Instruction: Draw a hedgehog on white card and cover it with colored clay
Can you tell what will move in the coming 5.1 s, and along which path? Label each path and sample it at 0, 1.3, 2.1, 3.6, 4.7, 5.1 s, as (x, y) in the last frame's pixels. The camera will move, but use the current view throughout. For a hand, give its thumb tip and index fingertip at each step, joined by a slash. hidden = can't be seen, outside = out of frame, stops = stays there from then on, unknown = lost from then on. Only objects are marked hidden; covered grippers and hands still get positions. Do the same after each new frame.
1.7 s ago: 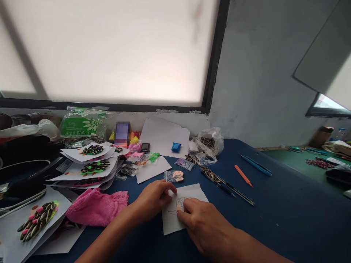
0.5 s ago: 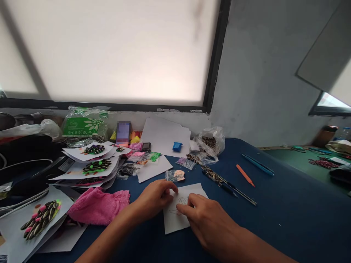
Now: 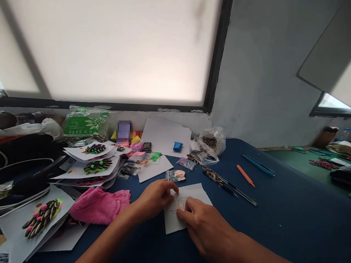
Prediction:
right hand: (189, 225)/(183, 227) (187, 232)/(179, 227) (173, 238)/(173, 226) (187, 215)/(183, 218) (191, 213)/(181, 214) (190, 214)/(180, 215)

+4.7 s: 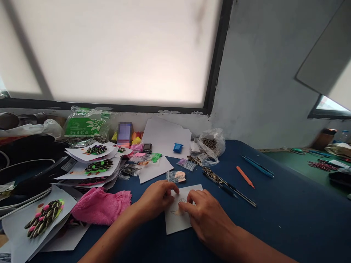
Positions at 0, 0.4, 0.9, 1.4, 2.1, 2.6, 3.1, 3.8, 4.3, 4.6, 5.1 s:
white card with hedgehog drawing: (186, 208) (186, 208) (187, 208) (187, 209) (186, 209) (187, 199) (189, 210) stops
left hand: (169, 197)/(178, 195) (170, 197)/(178, 195) (169, 197)/(178, 195) (169, 197)/(178, 195) (170, 195)/(174, 192) (169, 195)/(171, 197) (171, 198)/(176, 196) (176, 220)/(181, 199) (177, 229)/(182, 201) stops
right hand: (191, 214)/(181, 215) (190, 214)/(180, 215) (189, 219)/(180, 219) (188, 228)/(176, 224) (198, 199)/(187, 199) (196, 207)/(183, 205) (198, 217)/(186, 217) (193, 218)/(184, 220) (199, 217)/(185, 217) (197, 218)/(185, 219) (200, 218)/(182, 214)

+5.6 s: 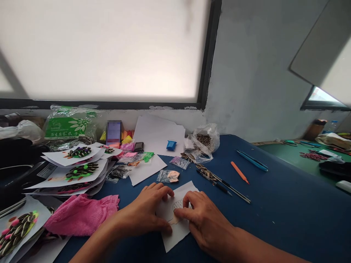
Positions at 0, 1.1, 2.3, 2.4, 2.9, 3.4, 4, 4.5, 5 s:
white card with hedgehog drawing: (180, 213) (182, 212) (182, 212) (182, 212) (181, 211) (182, 212) (182, 212) (182, 209) (179, 205)
left hand: (170, 233)/(174, 202) (165, 236)/(174, 201) (165, 236)/(174, 202) (166, 236)/(175, 203) (166, 237)/(174, 203) (166, 238)/(175, 202) (164, 237)/(174, 202) (168, 206)/(171, 195) (157, 178)/(154, 181)
right hand: (190, 220)/(176, 222) (182, 228)/(170, 229) (184, 230)/(172, 230) (186, 226)/(174, 227) (187, 221)/(176, 223) (187, 217)/(180, 221) (186, 225)/(175, 226) (189, 225)/(178, 226) (187, 201)/(187, 209)

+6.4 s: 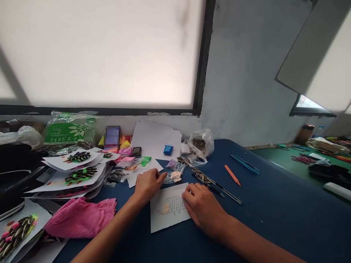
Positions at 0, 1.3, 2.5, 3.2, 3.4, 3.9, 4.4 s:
small clear bag of peach clay: (173, 177) (167, 167) (173, 178) (176, 177) (175, 179) (172, 178) (171, 177)
left hand: (165, 173)/(160, 181) (169, 163)/(163, 170) (176, 173)/(172, 181) (174, 179)/(174, 185) (172, 182)/(173, 183) (172, 169)/(169, 173) (173, 171)/(165, 176)
right hand: (187, 200)/(183, 202) (167, 182)/(169, 182) (175, 176)/(174, 184) (172, 177)/(176, 183) (173, 180)/(178, 187) (174, 179)/(177, 180) (177, 178)/(174, 181)

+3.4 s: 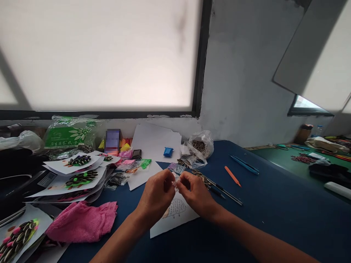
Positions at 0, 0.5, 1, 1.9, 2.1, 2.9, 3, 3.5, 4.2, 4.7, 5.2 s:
small clear bag of peach clay: (175, 180) (172, 180) (171, 179) (171, 179) (171, 179) (171, 180) (171, 180) (170, 182) (169, 184) (170, 184) (154, 177)
left hand: (172, 184)/(174, 185) (173, 170)/(170, 175) (173, 173)/(165, 178) (177, 177)/(169, 179) (175, 177)/(169, 178) (175, 180)/(167, 183) (175, 182)/(168, 183) (175, 181)/(166, 182) (178, 186)/(169, 186) (178, 187)/(168, 184) (158, 179)/(156, 174)
right hand: (173, 182)/(179, 188) (175, 180)/(178, 182) (177, 180)/(174, 183) (177, 176)/(175, 184) (176, 180)/(175, 184) (178, 182)/(172, 180) (176, 183)/(172, 182) (172, 187)/(172, 188) (170, 188)/(169, 193) (174, 187)/(171, 192) (177, 178)/(174, 181)

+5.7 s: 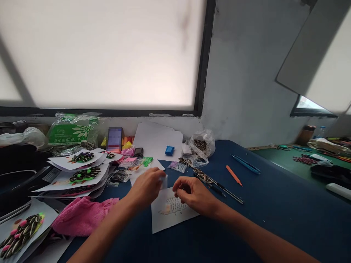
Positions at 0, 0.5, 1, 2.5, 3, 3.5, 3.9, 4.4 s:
white card with hedgehog drawing: (174, 207) (174, 207) (175, 200) (174, 194) stops
small clear bag of peach clay: (161, 180) (137, 170) (138, 179) stops
small pinch of peach clay: (174, 190) (176, 190) (177, 190) (178, 202) (180, 203) (179, 207) stops
left hand: (157, 181)/(165, 178) (140, 175)/(147, 174) (161, 192)/(161, 193) (177, 216)/(177, 187) (178, 216)/(177, 187) unknown
right hand: (177, 191)/(173, 195) (183, 190)/(179, 197) (181, 190)/(174, 192) (180, 204)/(178, 208) (189, 208)/(178, 208) (188, 216)/(179, 217) (189, 218)/(179, 220) (190, 207)/(178, 209)

